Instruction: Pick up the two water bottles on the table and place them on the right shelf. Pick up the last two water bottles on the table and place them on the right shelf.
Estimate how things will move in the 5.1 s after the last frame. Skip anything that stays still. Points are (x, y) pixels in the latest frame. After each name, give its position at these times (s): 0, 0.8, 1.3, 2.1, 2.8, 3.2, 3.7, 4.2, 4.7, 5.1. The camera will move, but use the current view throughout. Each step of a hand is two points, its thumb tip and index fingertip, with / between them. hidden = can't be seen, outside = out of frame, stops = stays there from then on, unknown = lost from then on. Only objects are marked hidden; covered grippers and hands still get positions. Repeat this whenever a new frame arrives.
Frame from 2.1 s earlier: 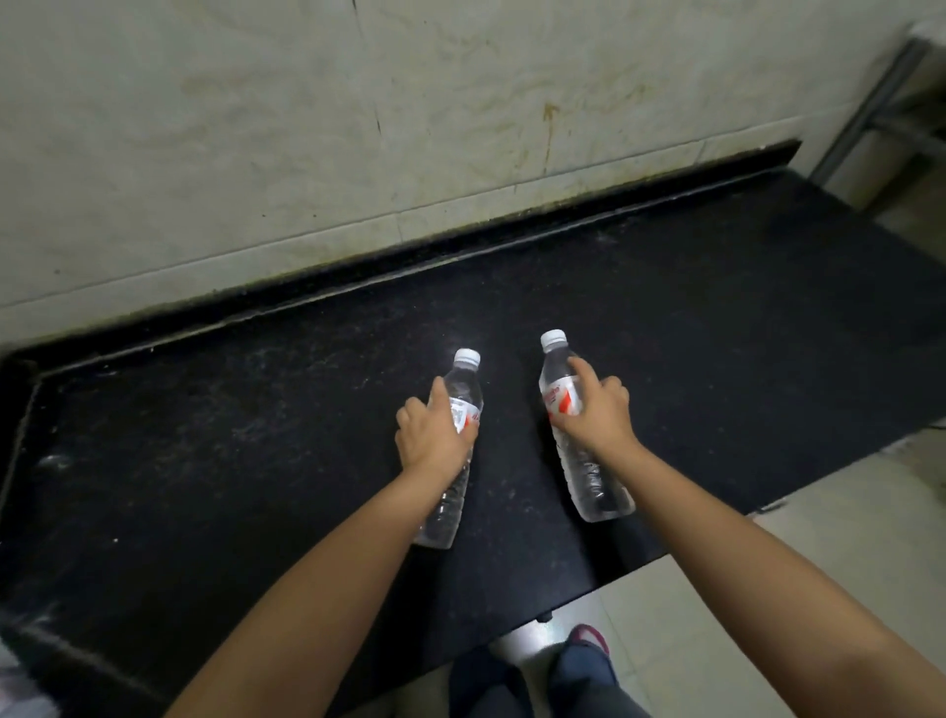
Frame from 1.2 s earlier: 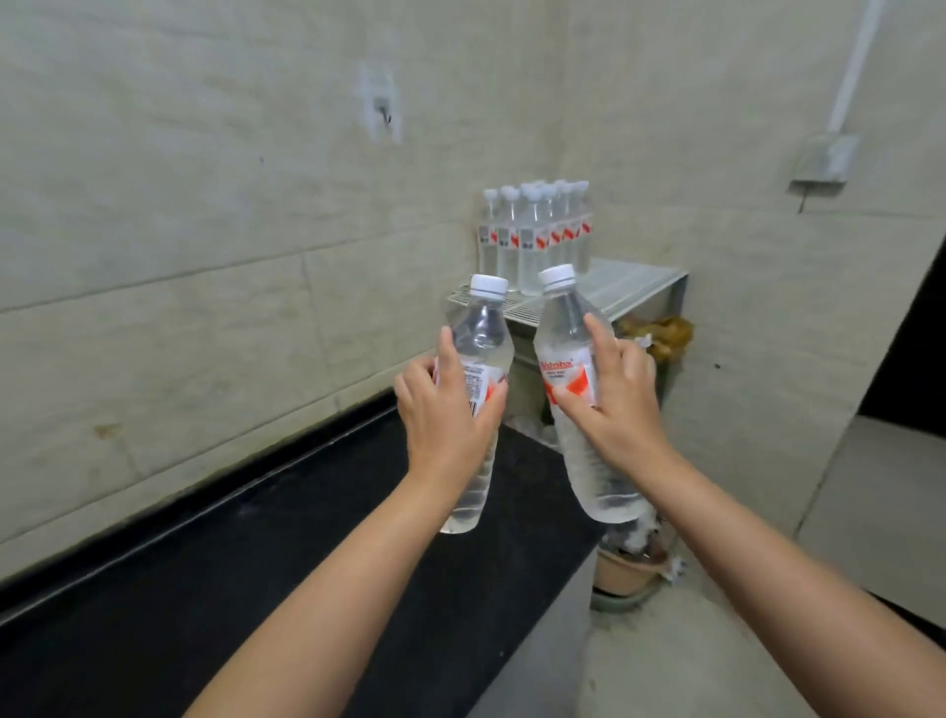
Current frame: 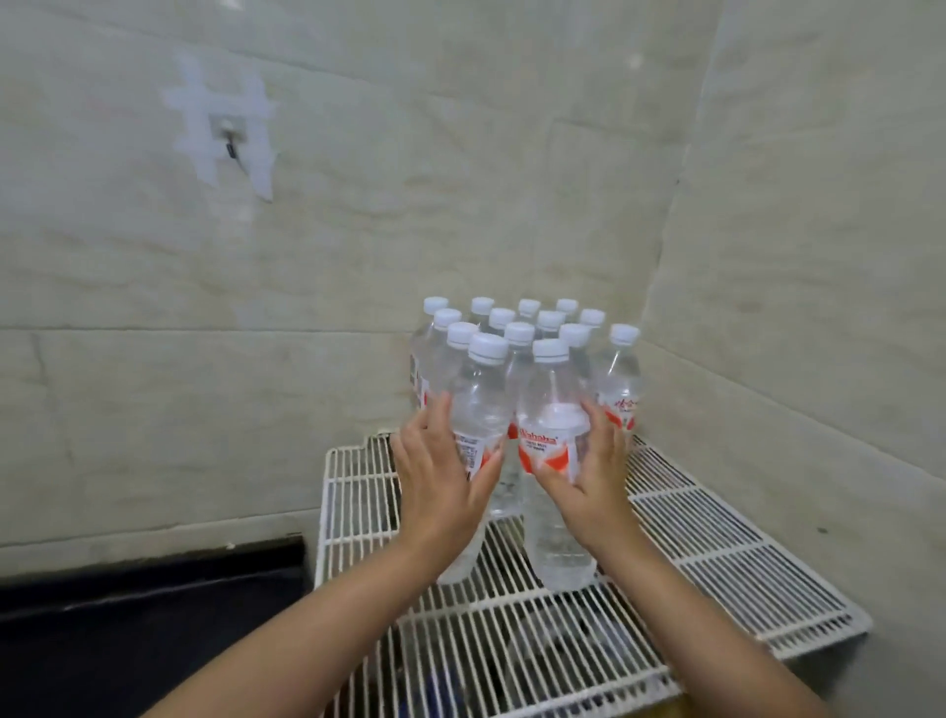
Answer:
white-capped water bottle: (470, 459) (480, 464) (501, 466) (495, 462) (501, 466) (497, 463) hidden hidden hidden hidden
white-capped water bottle: (556, 463) (587, 463) (601, 473) (555, 453) (555, 454) (566, 453) hidden hidden hidden hidden
left hand: (508, 443)/(458, 391) (512, 358)/(469, 318) (510, 366)/(505, 331) (498, 364)/(489, 325) (510, 374)/(480, 315) (203, 463)/(177, 407) unknown
right hand: (518, 457)/(566, 394) (547, 375)/(540, 329) (555, 367)/(590, 376) (523, 350)/(538, 337) (529, 357)/(541, 340) (307, 438)/(322, 417) unknown

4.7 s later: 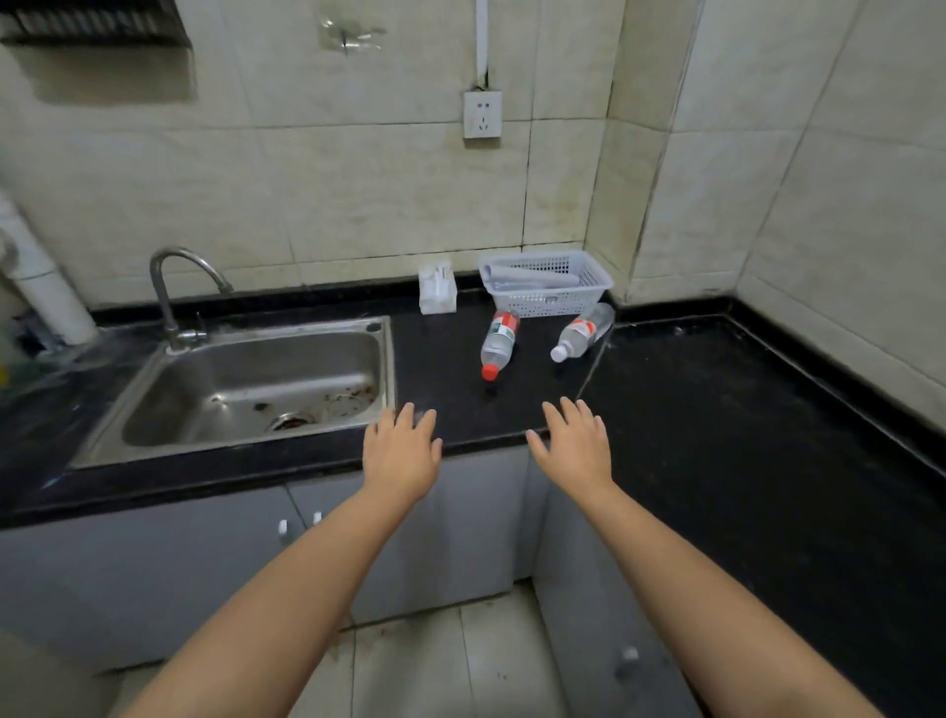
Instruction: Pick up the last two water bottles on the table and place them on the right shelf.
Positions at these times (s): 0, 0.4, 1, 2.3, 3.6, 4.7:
red-capped water bottle: (498, 343) (498, 343) (499, 341) (471, 370) (923, 647) hidden
white-capped water bottle: (584, 332) (584, 332) (581, 332) (568, 381) outside hidden
left hand: (437, 435)/(428, 405) (448, 340)/(446, 330) (498, 339)/(497, 350) (494, 365)/(489, 345) outside unknown
right hand: (530, 430)/(546, 399) (547, 361)/(564, 344) (554, 321)/(586, 315) (548, 352)/(579, 335) outside unknown

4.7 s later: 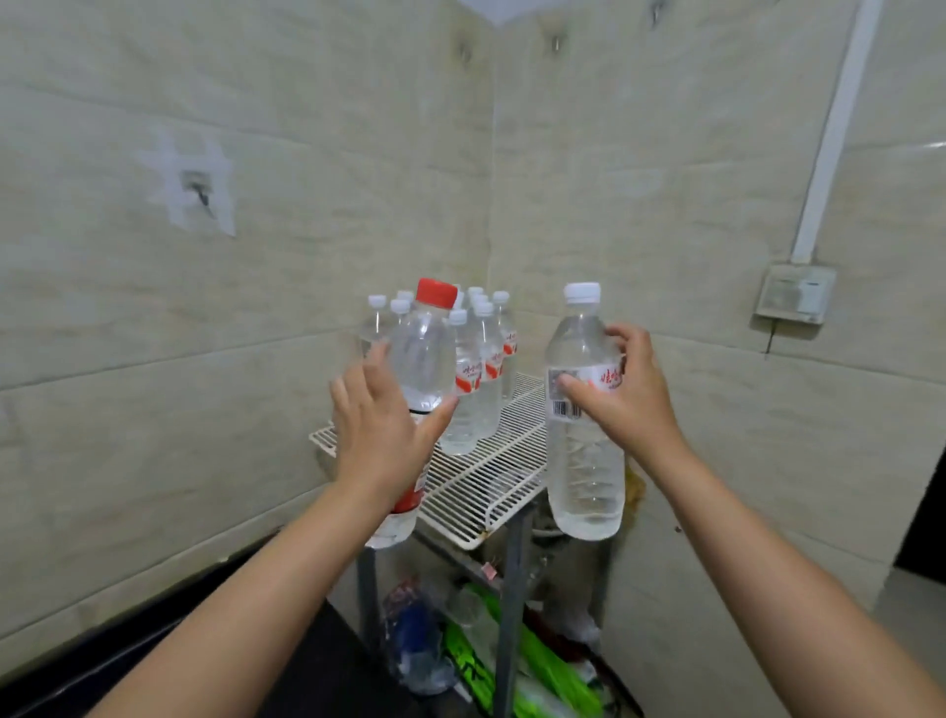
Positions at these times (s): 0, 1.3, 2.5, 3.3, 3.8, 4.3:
red-capped water bottle: (411, 415) (546, 367) (533, 367) (523, 365) stops
white-capped water bottle: (584, 415) (573, 358) (569, 357) (545, 353) stops
left hand: (464, 391)/(381, 340) (551, 347)/(510, 318) (529, 316)/(521, 301) (511, 316)/(512, 309) (515, 313)/(503, 312) (521, 311)/(499, 290)
right hand: (557, 377)/(596, 326) (567, 332)/(565, 313) (554, 310)/(546, 300) (535, 311)/(526, 301) (527, 312)/(516, 303) (525, 310)/(518, 292)

